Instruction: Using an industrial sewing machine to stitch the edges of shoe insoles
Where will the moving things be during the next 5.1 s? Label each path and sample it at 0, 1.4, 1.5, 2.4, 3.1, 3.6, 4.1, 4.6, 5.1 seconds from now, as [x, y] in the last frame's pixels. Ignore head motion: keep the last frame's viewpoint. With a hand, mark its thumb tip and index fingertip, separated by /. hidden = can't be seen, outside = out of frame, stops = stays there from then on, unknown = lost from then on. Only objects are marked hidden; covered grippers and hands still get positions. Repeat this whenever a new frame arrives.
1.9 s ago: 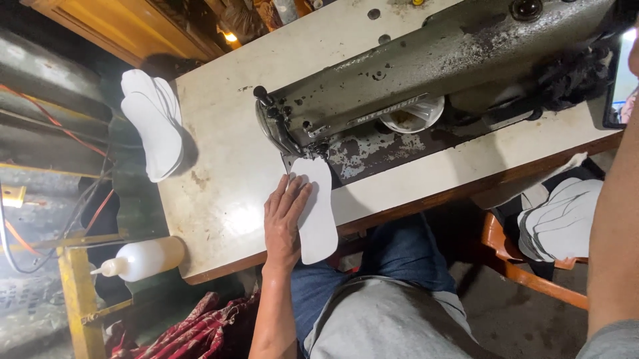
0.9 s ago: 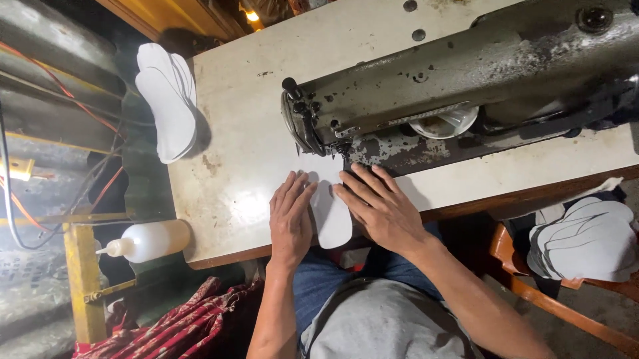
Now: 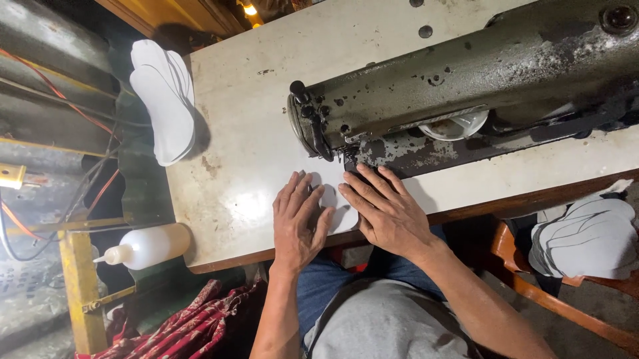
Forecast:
white shoe insole: [330, 181] [335, 156] [334, 155] [317, 117] [281, 138] [283, 182] [308, 201] [334, 201] [333, 198]
left hand: [334, 208]/[325, 188] [337, 199]/[324, 172] [335, 196]/[323, 170] [324, 177]/[318, 151] [329, 183]/[318, 158] [331, 187]/[321, 166] [332, 204]/[332, 184] [371, 248]/[354, 217] [357, 249]/[346, 219]
right hand: [361, 210]/[336, 187] [354, 194]/[347, 177] [354, 195]/[346, 178] [336, 196]/[339, 170] [334, 198]/[337, 169] [336, 198]/[337, 169] [346, 197]/[338, 172] [353, 189]/[342, 174] [355, 189]/[344, 173]

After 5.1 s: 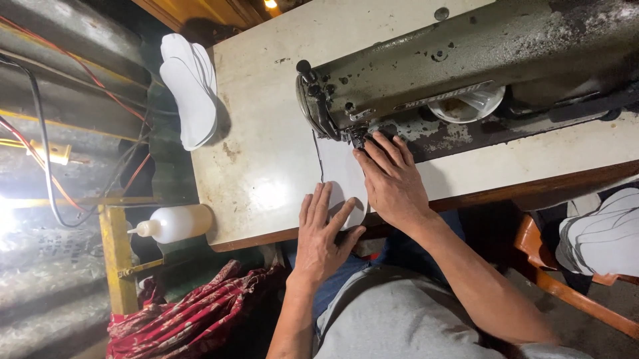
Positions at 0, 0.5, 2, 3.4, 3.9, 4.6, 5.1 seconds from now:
white shoe insole: [342, 177] [339, 166] [333, 145] [319, 113] [311, 112] [303, 120] [300, 140]
left hand: [366, 227]/[355, 198] [356, 218]/[346, 190] [344, 190]/[330, 161] [345, 170]/[327, 140] [348, 167]/[328, 139] [347, 168]/[327, 139] [347, 171]/[330, 147]
right hand: [364, 169]/[354, 153] [365, 168]/[354, 152] [359, 166]/[352, 152] [350, 170]/[351, 151] stops

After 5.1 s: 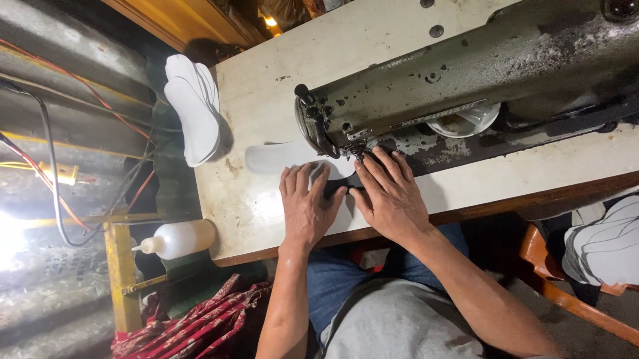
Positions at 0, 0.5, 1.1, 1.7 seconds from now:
white shoe insole: [300, 159] [305, 182] [321, 194] [347, 201]
left hand: [347, 189]/[330, 165] [340, 199]/[321, 175] [338, 224]/[318, 203] [362, 250]/[349, 228]
right hand: [349, 189]/[355, 165] [350, 189]/[357, 165] [351, 190]/[356, 166] [364, 185]/[360, 168]

